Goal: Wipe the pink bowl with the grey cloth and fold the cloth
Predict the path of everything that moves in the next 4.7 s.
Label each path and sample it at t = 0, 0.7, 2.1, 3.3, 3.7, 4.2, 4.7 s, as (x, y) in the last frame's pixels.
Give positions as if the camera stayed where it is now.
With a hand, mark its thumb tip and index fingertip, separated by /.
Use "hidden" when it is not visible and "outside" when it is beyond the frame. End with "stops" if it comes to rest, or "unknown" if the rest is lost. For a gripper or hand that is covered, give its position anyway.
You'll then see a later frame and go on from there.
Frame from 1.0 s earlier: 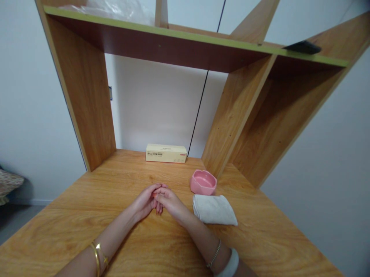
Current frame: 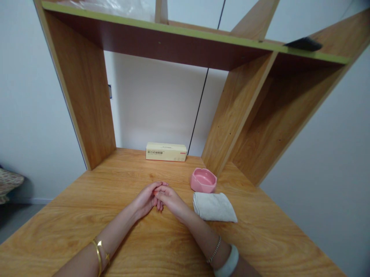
right hand: (152, 193)/(154, 198) (152, 193)/(154, 199) (152, 193)/(154, 198) (152, 193)/(154, 199) (152, 194)/(153, 198) (152, 194)/(153, 198) (174, 180)/(171, 182)

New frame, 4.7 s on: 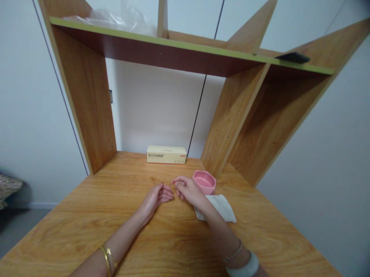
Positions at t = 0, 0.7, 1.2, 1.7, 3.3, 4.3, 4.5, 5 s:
pink bowl: (205, 182) (196, 180) (129, 175) stops
left hand: (165, 184)/(170, 193) (189, 227)/(185, 236) unknown
right hand: (176, 183)/(173, 185) (205, 181)/(203, 187) (138, 176)/(134, 180) (140, 173)/(144, 166) (138, 186)/(137, 184) (169, 191)/(167, 190) stops

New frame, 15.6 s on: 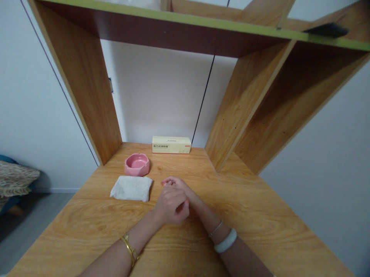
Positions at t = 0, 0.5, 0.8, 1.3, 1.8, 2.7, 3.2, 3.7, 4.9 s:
pink bowl: (137, 165) (137, 165) (137, 165) (147, 167) (157, 169) (177, 173) (178, 178) (177, 171) (174, 170)
grey cloth: (132, 189) (152, 186) (187, 175) (185, 175) (188, 172) (186, 179) (188, 175) (185, 181) (184, 182)
left hand: (185, 201)/(182, 210) (184, 199)/(181, 210) (175, 182)/(173, 192) unknown
right hand: (165, 184)/(165, 184) (170, 181)/(169, 179) (196, 166)/(196, 164) (189, 170)/(191, 174) (198, 164)/(197, 167) (186, 174)/(187, 165) (187, 173)/(193, 161) (185, 172)/(190, 161) (183, 173)/(190, 162)

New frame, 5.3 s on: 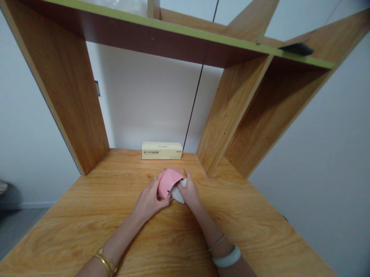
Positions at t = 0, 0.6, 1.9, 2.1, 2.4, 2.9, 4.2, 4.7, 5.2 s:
pink bowl: (169, 183) (166, 183) (169, 183) (171, 177) (167, 181) (145, 169) (197, 176) stops
grey cloth: (179, 192) (177, 191) (178, 195) (175, 194) (178, 193) (166, 192) (166, 197) (161, 196) (171, 199)
left hand: (169, 195)/(163, 172) (167, 194)/(159, 172) (168, 194)/(162, 174) (172, 195)/(162, 171) (169, 195)/(161, 179) (143, 172)/(139, 178) (152, 180)/(154, 184) (155, 184)/(156, 188) (159, 187)/(158, 190)
right hand: (178, 181)/(182, 169) (177, 180)/(185, 168) (178, 181)/(181, 170) (176, 178)/(178, 171) (177, 178)/(184, 168) (177, 184)/(179, 181) (207, 177)/(205, 180) (169, 194)/(174, 190) (201, 200)/(201, 191)

